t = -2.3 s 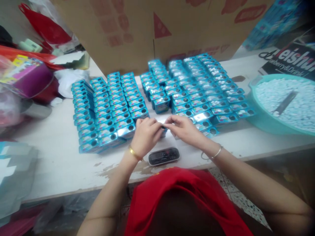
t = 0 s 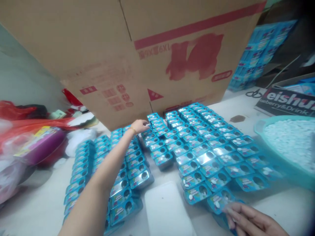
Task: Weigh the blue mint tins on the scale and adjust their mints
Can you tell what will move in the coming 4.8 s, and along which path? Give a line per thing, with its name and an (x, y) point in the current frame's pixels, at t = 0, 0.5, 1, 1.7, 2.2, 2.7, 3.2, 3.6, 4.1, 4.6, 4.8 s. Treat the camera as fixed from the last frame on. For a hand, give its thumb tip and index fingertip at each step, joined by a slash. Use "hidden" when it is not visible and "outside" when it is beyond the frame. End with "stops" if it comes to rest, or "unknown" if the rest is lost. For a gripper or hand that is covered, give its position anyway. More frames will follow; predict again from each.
blue mint tin: hidden hidden hidden (168, 219) (168, 219) (165, 219) (170, 233) (165, 233) (168, 218) (167, 222) (167, 222)

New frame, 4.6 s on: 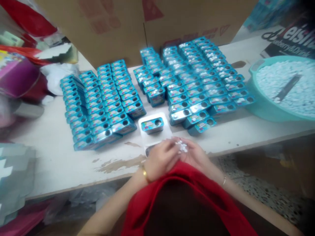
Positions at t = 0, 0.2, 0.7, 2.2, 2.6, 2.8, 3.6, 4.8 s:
left hand: (177, 153)/(181, 147) (191, 156)/(190, 154) (190, 157)/(192, 157) (138, 122)/(138, 119) (142, 122)/(142, 116) (136, 125)/(136, 121) (142, 128)/(140, 119) (145, 125)/(143, 116)
right hand: (179, 141)/(175, 138) (184, 145)/(180, 142) (185, 146)/(180, 142) (187, 142)/(182, 143) (163, 125)/(157, 126) (164, 120)/(158, 118) (183, 142)/(177, 147) (180, 144)/(176, 145)

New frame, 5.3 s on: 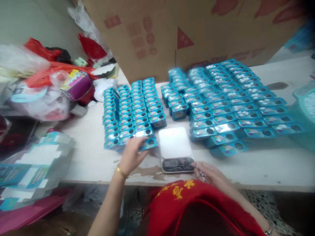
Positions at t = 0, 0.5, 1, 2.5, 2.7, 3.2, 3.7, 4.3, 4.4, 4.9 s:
blue mint tin: (147, 143) hidden hidden (155, 144) stops
blue mint tin: (180, 111) (180, 107) (183, 111) (178, 138) (179, 138) (183, 142) (179, 141) stops
left hand: (151, 149)/(151, 139) (176, 118)/(177, 111) (185, 117)/(180, 117) (175, 150)/(168, 134) (181, 145)/(178, 133) (176, 149)/(187, 148) (177, 146)/(176, 137) (162, 140)/(157, 129) (158, 139)/(155, 131) (161, 141)/(162, 136)
right hand: (198, 164)/(193, 166) (198, 161)/(192, 165) (208, 161)/(200, 163) (205, 158)/(199, 159) (197, 149)/(191, 151) (191, 144)/(189, 144) (201, 149)/(198, 149) (212, 166)/(209, 162) (212, 166)/(208, 163) (206, 165)/(202, 162)

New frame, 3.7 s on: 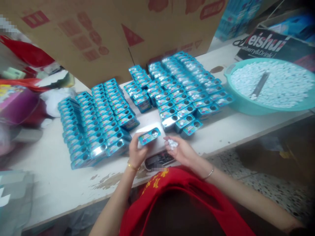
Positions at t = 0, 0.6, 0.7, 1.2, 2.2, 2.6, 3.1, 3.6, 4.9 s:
left hand: (148, 143)/(145, 134) (129, 142)/(121, 133) (125, 143)/(120, 135) (129, 142)/(129, 138) (130, 143)/(131, 140) (129, 144)/(131, 141) (128, 144)/(129, 141) (132, 140)/(133, 138) (152, 142)/(153, 133)
right hand: (169, 138)/(166, 139) (180, 149)/(177, 147) (180, 150)/(177, 148) (175, 151)/(172, 149) (159, 127)/(157, 131) (146, 132)/(150, 137) (162, 130)/(160, 134) (178, 148)/(179, 153) (163, 135)/(160, 141)

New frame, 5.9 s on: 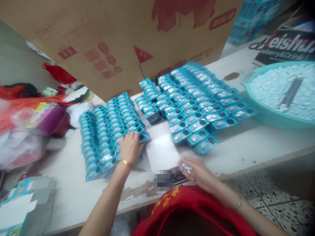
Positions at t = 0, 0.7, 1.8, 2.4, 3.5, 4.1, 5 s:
blue mint tin: (153, 115) (152, 113) (159, 156) (159, 156) (159, 156) (159, 156) (158, 151)
left hand: (143, 142)/(139, 138) (156, 115)/(156, 114) (151, 179)/(156, 176) (148, 175)/(148, 169) (146, 169)/(147, 165) (147, 169)/(148, 165) (164, 166)/(166, 158)
right hand: (181, 159)/(180, 164) (190, 160)/(187, 165) (189, 172)/(190, 176) (185, 168)/(189, 171) (154, 147)/(159, 153) (187, 158)/(185, 160) (175, 157)/(176, 165)

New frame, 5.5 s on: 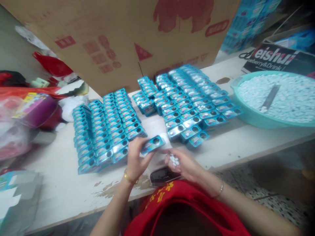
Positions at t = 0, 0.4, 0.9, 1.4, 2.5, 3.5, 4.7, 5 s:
blue mint tin: (152, 144) (149, 119) (149, 123) stops
blue mint tin: (148, 108) (148, 108) (146, 103) (152, 132) (154, 147) (158, 151) (156, 147) (156, 147)
left hand: (153, 148)/(150, 139) (150, 122)/(148, 117) (150, 105)/(150, 104) (152, 134)/(148, 134) (145, 158)/(139, 147) (153, 160)/(163, 159) (193, 180)/(194, 176) (201, 184)/(201, 179)
right hand: (168, 149)/(164, 153) (169, 152)/(168, 159) (170, 154)/(168, 162) (178, 164)/(175, 170) (185, 163)/(182, 165) (168, 149)/(168, 152) (189, 161)/(184, 159) (191, 166)/(188, 165)

